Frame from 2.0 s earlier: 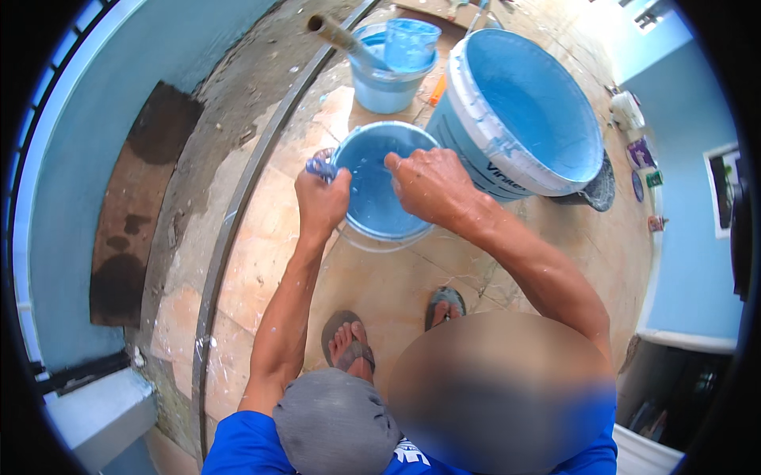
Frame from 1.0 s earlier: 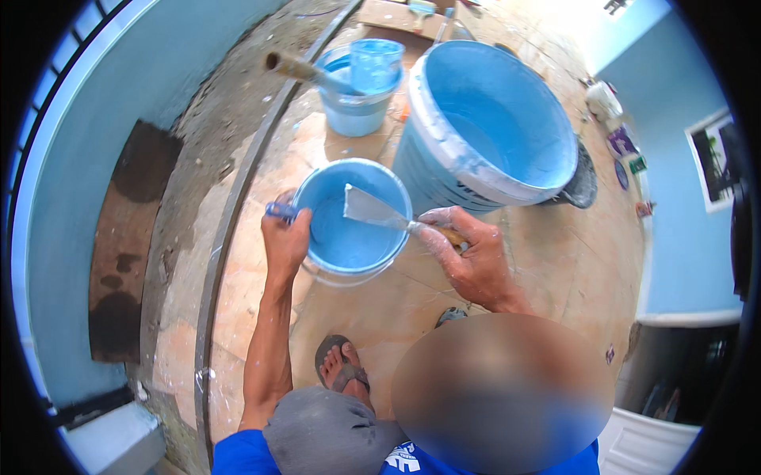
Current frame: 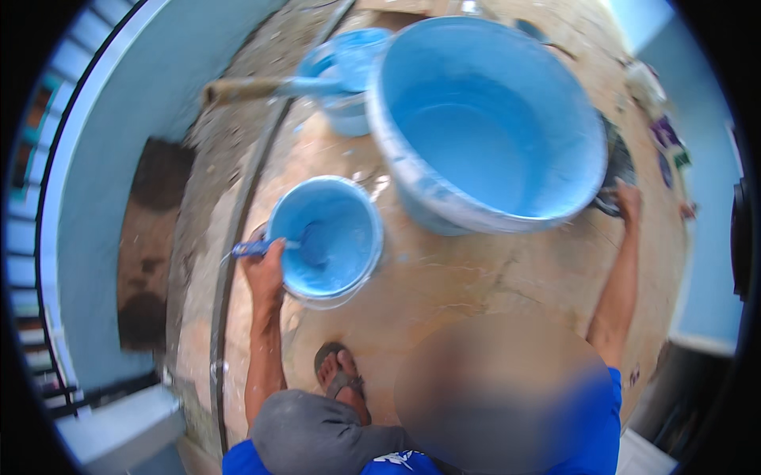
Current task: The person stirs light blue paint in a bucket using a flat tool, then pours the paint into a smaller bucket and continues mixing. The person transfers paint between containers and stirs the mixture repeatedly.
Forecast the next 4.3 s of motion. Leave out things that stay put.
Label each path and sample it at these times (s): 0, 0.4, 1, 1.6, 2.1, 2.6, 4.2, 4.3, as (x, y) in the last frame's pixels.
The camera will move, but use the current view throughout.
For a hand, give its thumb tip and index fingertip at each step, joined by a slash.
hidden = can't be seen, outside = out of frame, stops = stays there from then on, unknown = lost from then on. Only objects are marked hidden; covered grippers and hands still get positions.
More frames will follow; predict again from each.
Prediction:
small light blue paint bucket with wire handle: (325, 240) (334, 248) (338, 247) (350, 251) (316, 239) (323, 234) (327, 237) (330, 237)
metal putty knife with wooden handle: (612, 196) (598, 207) stops
paintbrush with blue handle: (276, 246) (280, 252) (279, 239) (345, 250) (323, 216) (321, 248) (343, 221) (346, 225)
left hand: (281, 240)/(276, 223) (286, 242)/(284, 228) (293, 236)/(293, 222) (305, 253)/(303, 228) (276, 246)/(271, 217) (282, 245)/(276, 215) (288, 232)/(280, 216) (289, 232)/(281, 216)
right hand: (619, 178)/(621, 191) (607, 239)/(604, 231) (271, 262)/(262, 234) (373, 253)/(368, 244) (360, 236)/(346, 215) (343, 282)/(347, 282) (352, 258)/(353, 257) (353, 262)/(354, 262)

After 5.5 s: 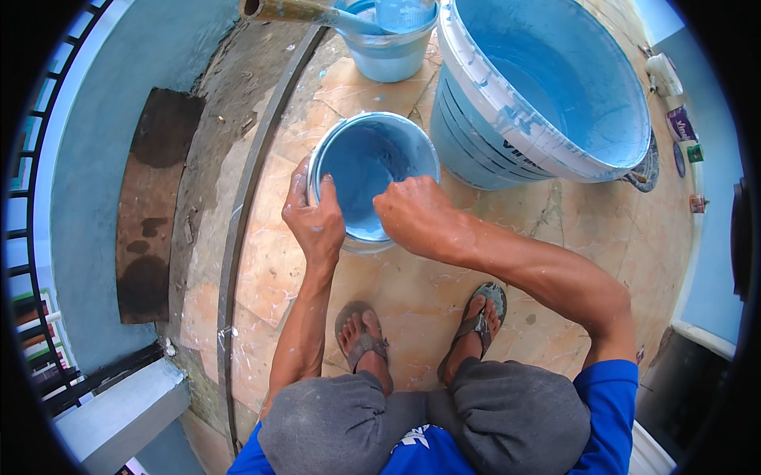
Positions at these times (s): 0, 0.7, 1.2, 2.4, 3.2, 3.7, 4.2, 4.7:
paintbrush with blue handle: (389, 173) (376, 203) (383, 207) (377, 193) (383, 159) (386, 148) stops
left hand: (325, 177)/(318, 155) (327, 176)/(318, 154) (324, 178)/(315, 157) (338, 165)/(326, 144) (327, 156)/(318, 132) (339, 150)/(331, 127) (338, 151)/(330, 130) (341, 157)/(333, 133)
right hand: (395, 214)/(396, 215) (389, 208)/(391, 209) (396, 210)/(398, 211) (398, 194)/(402, 193) (408, 176)/(416, 175) (409, 168)/(421, 171) (409, 169)/(419, 164) (413, 166)/(427, 167)

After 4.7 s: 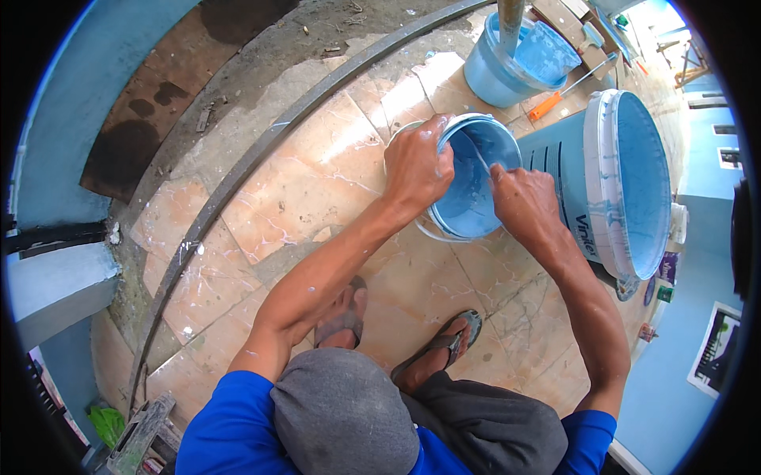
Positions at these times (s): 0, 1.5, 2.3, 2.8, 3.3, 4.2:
small light blue paint bucket with wire handle: (472, 177) (451, 186) (445, 186) (451, 186) (444, 185) (455, 187)
paintbrush with blue handle: (482, 159) (455, 193) (437, 199) (456, 203) (474, 180) (432, 197)
left hand: (445, 143)/(450, 118) (416, 153)/(418, 131) (407, 155)/(408, 132) (415, 155)/(418, 132) (410, 150)/(414, 128) (421, 151)/(426, 129)
right hand: (492, 188)/(500, 194) (468, 213)/(468, 215) (445, 234)/(449, 225) (460, 219)/(461, 225) (471, 218)/(470, 219) (451, 227)/(451, 226)

